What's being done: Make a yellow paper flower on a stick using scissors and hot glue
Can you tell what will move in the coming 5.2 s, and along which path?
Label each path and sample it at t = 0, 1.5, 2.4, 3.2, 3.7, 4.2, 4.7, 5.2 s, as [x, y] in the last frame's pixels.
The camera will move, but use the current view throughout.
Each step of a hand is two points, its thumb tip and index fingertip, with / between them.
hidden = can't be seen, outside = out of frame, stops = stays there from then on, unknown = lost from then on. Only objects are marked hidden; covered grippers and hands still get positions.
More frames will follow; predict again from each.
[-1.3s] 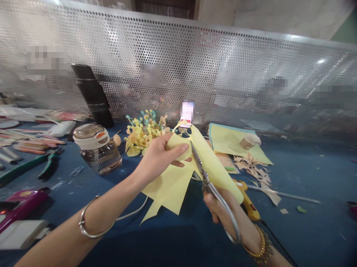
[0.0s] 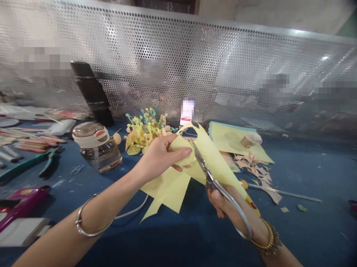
metal scissors: [211, 180] [216, 175] [210, 179] [210, 180] [210, 181] [194, 208] [184, 218] [184, 218]
yellow paper circle: [182, 151] [184, 158] [183, 159] [179, 157] [172, 154] [149, 129] [153, 149] [148, 151]
notched yellow paper sheet: [212, 162] [197, 167] [197, 167] [197, 167] [197, 167] [197, 167] [189, 161] [174, 161]
left hand: [193, 150]/[193, 149] [194, 157]/[190, 156] [191, 157]/[177, 162] [187, 156]/[177, 162] [180, 157]/[165, 159] [157, 127]/[157, 129] [157, 143]/[158, 146] [150, 142]/[156, 148]
right hand: [212, 191]/[218, 206] [215, 185]/[215, 196] [210, 188]/[215, 203] [208, 192]/[219, 203] [206, 193]/[219, 203] [197, 221]/[209, 217] [202, 185]/[192, 176] [176, 167]/[170, 166]

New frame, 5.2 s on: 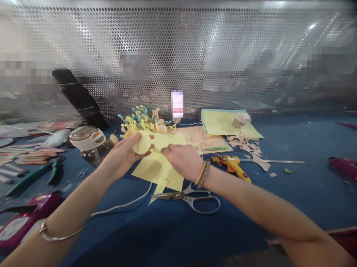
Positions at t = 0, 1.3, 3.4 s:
yellow paper circle: [142, 142] [197, 147] hidden
notched yellow paper sheet: [167, 148] [168, 141] [143, 197]
large yellow paper sheet: [158, 168] [154, 152] [153, 186]
left hand: [142, 135]/[150, 139] [151, 153]/[155, 134] [147, 145]/[145, 149]
right hand: [171, 154]/[166, 154] [201, 146]/[197, 144] [181, 148]/[180, 144]

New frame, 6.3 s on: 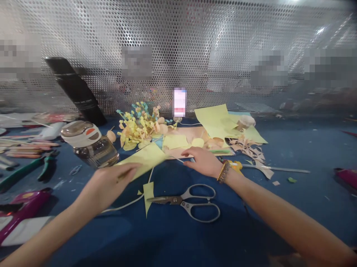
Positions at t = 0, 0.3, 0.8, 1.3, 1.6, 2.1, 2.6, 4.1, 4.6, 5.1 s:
large yellow paper sheet: [141, 161] [142, 152] [137, 162] [139, 165] [144, 179] [141, 188] [143, 185] stops
pointed yellow paper scrap: [148, 195] [148, 195] [148, 195] [156, 176] [229, 136] hidden hidden hidden hidden hidden
slim green packet: [220, 152] [220, 152] [220, 152] [220, 152] [220, 152] [220, 152] [219, 152] [195, 143] [191, 147] [189, 124]
thin pale stick: hidden hidden hidden hidden hidden hidden hidden hidden [176, 146] [153, 146]
left hand: [136, 171]/[141, 168] [130, 180]/[142, 168] [135, 176]/[141, 166] [136, 183]/[144, 175] [143, 211]/[148, 196] [169, 164]/[173, 162] [182, 157]/[188, 156] [184, 137]/[182, 139] [180, 145]/[177, 144] [158, 146]/[156, 141]
right hand: [185, 161]/[182, 155] [184, 153]/[182, 155] [160, 185]/[156, 185] [163, 175]/[160, 177] [233, 136]/[229, 139] [215, 152]/[216, 151] [218, 150]/[221, 149] [194, 146]/[193, 143] [192, 147]/[191, 145] [193, 125]/[193, 122]

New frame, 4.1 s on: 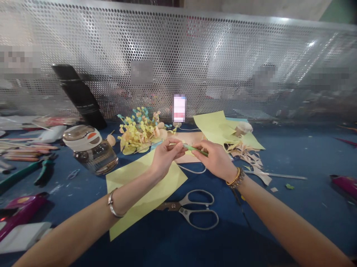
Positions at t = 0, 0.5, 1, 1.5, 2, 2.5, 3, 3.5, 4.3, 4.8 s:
small yellow paper square: [175, 146] [175, 146] [175, 146] [175, 146] [175, 146] [175, 146] [173, 146] [174, 147] [173, 160] [171, 163]
slim green packet: [194, 149] [190, 152] [188, 130] [186, 123] [186, 125] stops
thin pale stick: hidden [175, 151] [153, 151] [156, 154] [156, 154] [156, 154] [156, 157] [155, 158] [161, 182] [165, 184]
left hand: [184, 143]/[181, 144] [179, 150]/[176, 149] [157, 151]/[155, 146] [160, 153]/[159, 149] [161, 154]/[159, 150] [160, 154]/[159, 150] [163, 157]/[163, 154] [160, 157]/[162, 157] [165, 165]/[166, 173] [170, 174]/[171, 176]
right hand: [193, 151]/[192, 149] [191, 152]/[190, 151] [192, 130]/[193, 128] [188, 125]/[188, 122] [190, 126]/[191, 123] [184, 144]/[183, 141] [183, 152]/[181, 148] [183, 151]/[183, 147] [183, 160]/[178, 158] [174, 181]/[170, 178]

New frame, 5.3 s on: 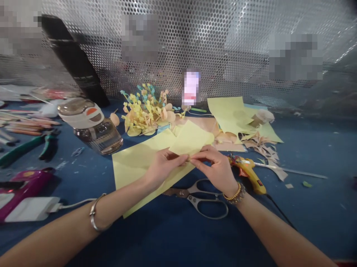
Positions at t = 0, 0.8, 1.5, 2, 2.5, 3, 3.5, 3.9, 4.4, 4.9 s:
small yellow paper square: [191, 139] [187, 142] [187, 143] [188, 144] [190, 143] [188, 143] [186, 145] [185, 146] stops
left hand: [190, 156]/[188, 159] [189, 161]/[186, 159] [188, 162]/[181, 164] [188, 162]/[181, 166] [190, 163]/[187, 163] [188, 162]/[180, 165] [189, 164]/[185, 167] [190, 164]/[187, 165] [190, 164]/[189, 163] [190, 165]/[190, 165]

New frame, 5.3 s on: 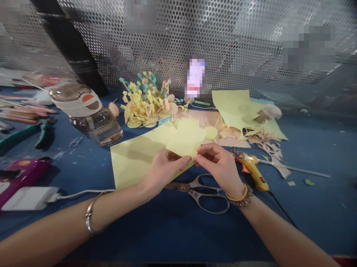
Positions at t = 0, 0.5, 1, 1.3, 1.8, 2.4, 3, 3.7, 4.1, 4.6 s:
left hand: [191, 157]/[186, 164] [191, 157]/[186, 162] [191, 158]/[186, 163] [190, 158]/[189, 159] [191, 159]/[191, 155] [191, 158]/[190, 160] [190, 158]/[190, 163] [189, 157]/[190, 157] [190, 156]/[189, 159] [190, 154]/[188, 156]
right hand: [196, 157]/[198, 154] [195, 159]/[198, 156] [195, 159]/[198, 155] [194, 159]/[198, 155] [194, 160]/[198, 156] [194, 157]/[198, 156] [194, 157]/[197, 156] [194, 157]/[192, 157] [194, 156]/[194, 161] [195, 155]/[196, 163]

